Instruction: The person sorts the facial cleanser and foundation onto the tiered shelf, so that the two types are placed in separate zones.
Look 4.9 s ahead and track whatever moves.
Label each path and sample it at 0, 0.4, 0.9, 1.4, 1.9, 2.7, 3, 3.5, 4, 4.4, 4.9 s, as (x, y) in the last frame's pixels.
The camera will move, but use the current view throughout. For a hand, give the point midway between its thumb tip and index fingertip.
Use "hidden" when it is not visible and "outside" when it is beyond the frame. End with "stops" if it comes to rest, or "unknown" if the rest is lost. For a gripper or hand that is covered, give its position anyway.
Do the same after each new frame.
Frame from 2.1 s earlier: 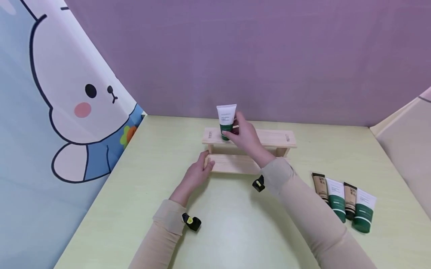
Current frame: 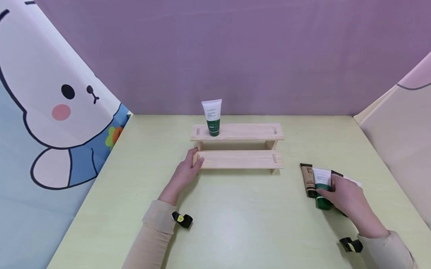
white and green cleanser tube: (323, 187) (319, 186) (321, 179) (313, 168) (302, 156) (273, 131) (258, 122) (241, 117) stops
right hand: (323, 192) (317, 188) (321, 179) (314, 166) (303, 155) (272, 131) (257, 123) (240, 118) (247, 121) (273, 143) (317, 171)

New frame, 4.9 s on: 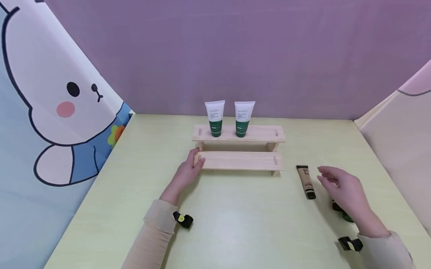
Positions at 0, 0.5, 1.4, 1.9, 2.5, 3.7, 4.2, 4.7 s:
white and green cleanser tube: (348, 216) (349, 201) (343, 194) (329, 177) (311, 156) (266, 119) stops
right hand: (318, 173) (347, 192) (344, 188) (332, 174) (313, 152) (266, 117) (286, 134) (307, 171)

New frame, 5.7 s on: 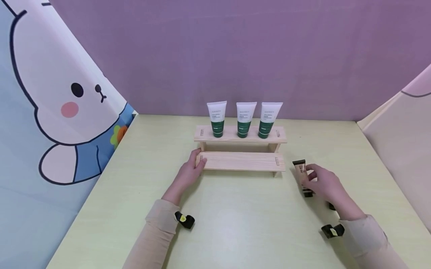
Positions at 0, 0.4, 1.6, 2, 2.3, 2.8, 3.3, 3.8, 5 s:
beige foundation tube with black cap: (302, 177) (299, 170) (230, 148) (226, 151) stops
beige foundation tube with black cap: (331, 206) (331, 206) (331, 206) (331, 206) (331, 206) (331, 206) (331, 206) (330, 189) (308, 170)
right hand: (302, 175) (297, 168) (229, 148) (225, 152) (227, 152) (273, 165) (318, 178) (333, 186) (303, 171)

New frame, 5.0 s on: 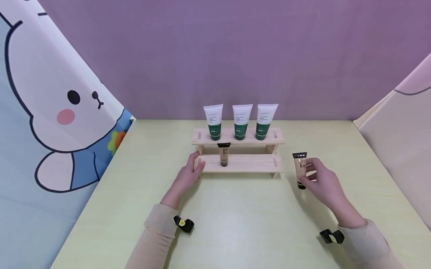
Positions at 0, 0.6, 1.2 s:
beige foundation tube with black cap: (300, 170) (269, 153) (256, 153)
right hand: (301, 171) (270, 155) (255, 156)

